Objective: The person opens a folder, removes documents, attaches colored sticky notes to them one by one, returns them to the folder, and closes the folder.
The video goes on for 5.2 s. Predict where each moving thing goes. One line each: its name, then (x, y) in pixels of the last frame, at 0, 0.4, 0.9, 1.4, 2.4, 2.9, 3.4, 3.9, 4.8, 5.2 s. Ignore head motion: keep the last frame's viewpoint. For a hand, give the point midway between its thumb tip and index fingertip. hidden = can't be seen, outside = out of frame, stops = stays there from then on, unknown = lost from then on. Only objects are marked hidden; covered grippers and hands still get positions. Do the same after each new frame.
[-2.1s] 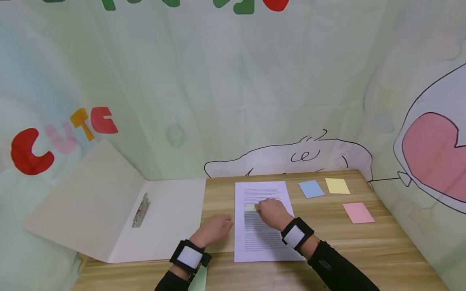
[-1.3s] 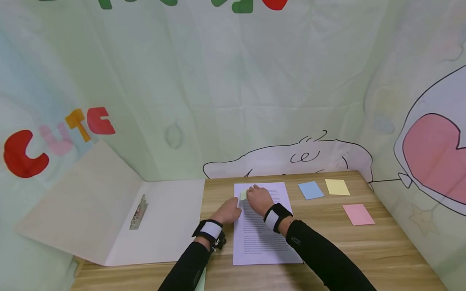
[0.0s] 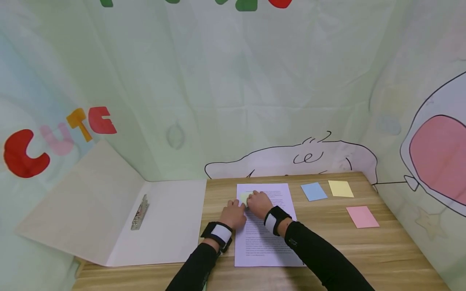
right hand: (243, 202) (243, 203) (234, 208) (232, 201) (241, 198) (250, 197) (259, 195) (286, 191) (298, 191) (300, 189)

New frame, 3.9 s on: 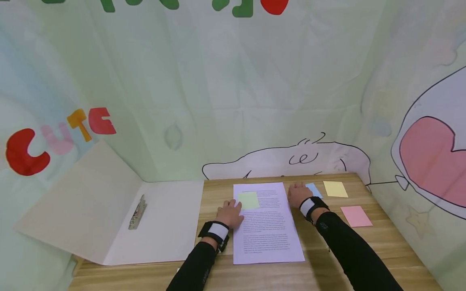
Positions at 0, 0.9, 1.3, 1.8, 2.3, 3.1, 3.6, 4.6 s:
blue sticky note pad: (312, 190) (303, 187) (309, 186) (302, 188) (288, 190) (253, 205) (252, 209) (253, 215)
left hand: (233, 209) (233, 207) (235, 208) (241, 214) (244, 215) (247, 205) (241, 201) (245, 207)
right hand: (282, 191) (294, 192) (296, 189) (295, 194) (281, 194) (243, 210) (240, 218) (248, 210)

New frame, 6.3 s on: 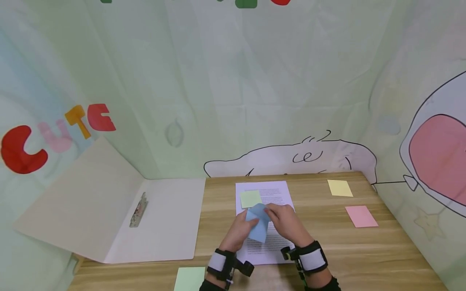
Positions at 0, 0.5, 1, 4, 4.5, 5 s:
blue sticky note pad: (257, 227) (256, 228) (252, 226) (160, 277) (154, 278) (154, 278)
single blue sticky note: (261, 212) (262, 211) (265, 208) (276, 207) (277, 214) (269, 227)
left hand: (250, 213) (249, 213) (245, 213) (147, 270) (200, 238) (251, 235)
right hand: (254, 209) (255, 207) (259, 208) (271, 208) (267, 216) (266, 224)

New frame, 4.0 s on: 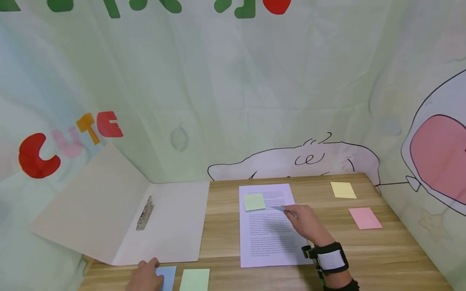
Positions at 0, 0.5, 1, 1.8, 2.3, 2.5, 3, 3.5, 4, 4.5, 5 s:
single blue sticky note: (279, 209) (280, 215) (272, 229) (272, 231) (276, 226) (278, 225) (280, 225) (273, 234) (275, 235) (278, 235) (278, 225)
printed paper sheet: (271, 224) (271, 224) (271, 224) (271, 224) (271, 224) (271, 224) (271, 224) (271, 224) (271, 224) (270, 221) (269, 215)
left hand: (153, 271) (204, 239) (254, 236) (261, 244) (260, 248) (259, 248) (260, 248) (261, 249) (261, 252) (260, 249) (260, 235)
right hand: (273, 210) (270, 218) (269, 226) (267, 237) (257, 239) (256, 236) (257, 233) (271, 230) (274, 236) (282, 246) (287, 221)

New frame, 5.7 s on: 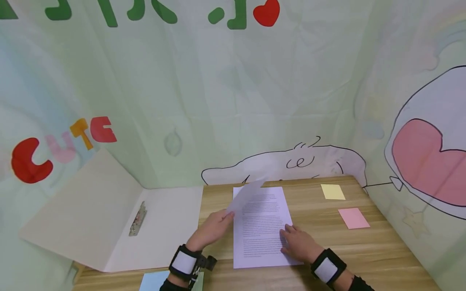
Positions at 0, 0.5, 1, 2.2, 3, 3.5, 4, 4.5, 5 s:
printed paper sheet: (245, 195) (219, 187) (209, 189) (211, 205) stops
printed paper sheet: (264, 226) (265, 232) (265, 239) (269, 249) stops
left hand: (228, 209) (197, 194) (178, 191) (171, 207) (170, 206) (170, 202) (209, 223) (227, 242) (234, 244)
right hand: (272, 240) (274, 245) (275, 251) (279, 265) (279, 266) (278, 261) (292, 239) (319, 221) (331, 222)

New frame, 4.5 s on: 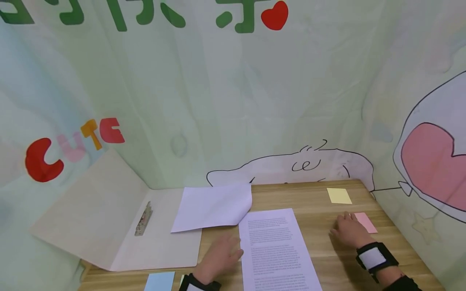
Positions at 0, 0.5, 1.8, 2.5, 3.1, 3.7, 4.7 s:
pink sticky note pad: (365, 222) (355, 217) (353, 215) (326, 214) (274, 220) (254, 224) (256, 228)
left hand: (232, 244) (239, 246) (240, 248) (246, 246) (259, 229) (244, 218) (246, 219)
right hand: (325, 225) (337, 226) (341, 219) (321, 220) (270, 224) (242, 233) (247, 237)

